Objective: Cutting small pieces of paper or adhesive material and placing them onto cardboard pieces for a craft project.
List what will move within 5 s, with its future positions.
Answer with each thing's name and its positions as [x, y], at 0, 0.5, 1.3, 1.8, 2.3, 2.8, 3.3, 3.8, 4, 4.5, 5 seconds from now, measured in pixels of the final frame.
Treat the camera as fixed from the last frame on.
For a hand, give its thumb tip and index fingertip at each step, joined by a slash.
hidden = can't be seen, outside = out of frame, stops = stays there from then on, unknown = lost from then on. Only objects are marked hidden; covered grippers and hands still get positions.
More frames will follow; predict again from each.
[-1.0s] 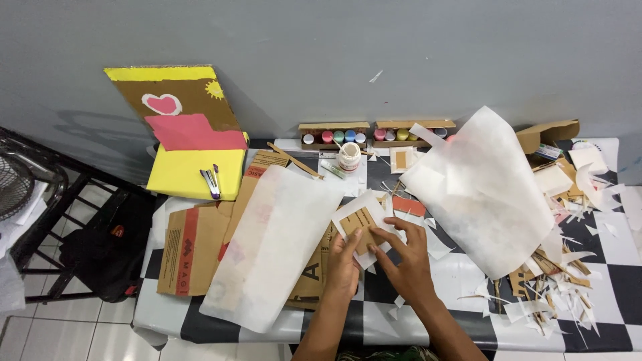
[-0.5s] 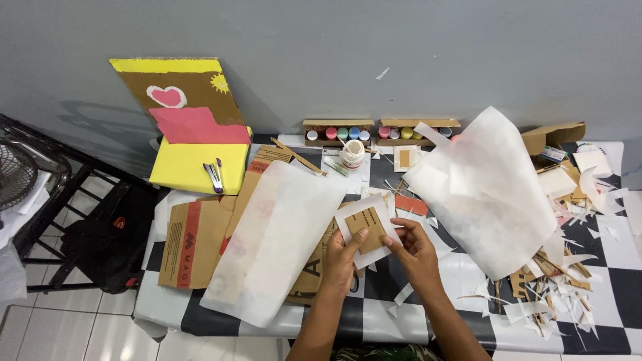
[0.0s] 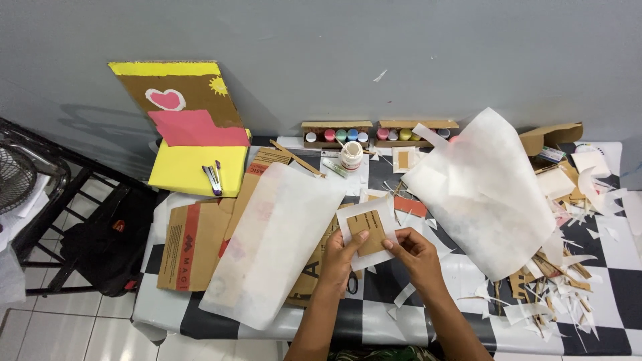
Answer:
small cardboard square on white paper backing: [367, 232] [367, 233] [365, 234] [368, 237] [387, 226] [381, 230] [371, 232] [354, 224] [341, 221] [344, 216] [348, 213]
black-handled scissors: [351, 281] [351, 281] [351, 281] [351, 281] [351, 281] [351, 281] [351, 281] [351, 281] [346, 278] [366, 267] [379, 260]
left hand: [369, 230]/[366, 224] [370, 232]/[367, 225] [366, 233]/[364, 222] [370, 231]/[368, 222] [374, 236]/[372, 228] [365, 227]/[364, 216] [369, 234]/[367, 224] [357, 227]/[354, 217] [345, 224]/[341, 214] [346, 219]/[342, 206] [350, 216]/[346, 202]
right hand: [382, 242]/[384, 238] [378, 243]/[382, 242] [381, 246]/[386, 247] [382, 244]/[385, 241] [390, 239]/[389, 228] [393, 240]/[395, 227] [386, 242]/[384, 237] [381, 247]/[383, 243] [346, 278]/[349, 264] [364, 276]/[375, 268] [379, 271]/[381, 258]

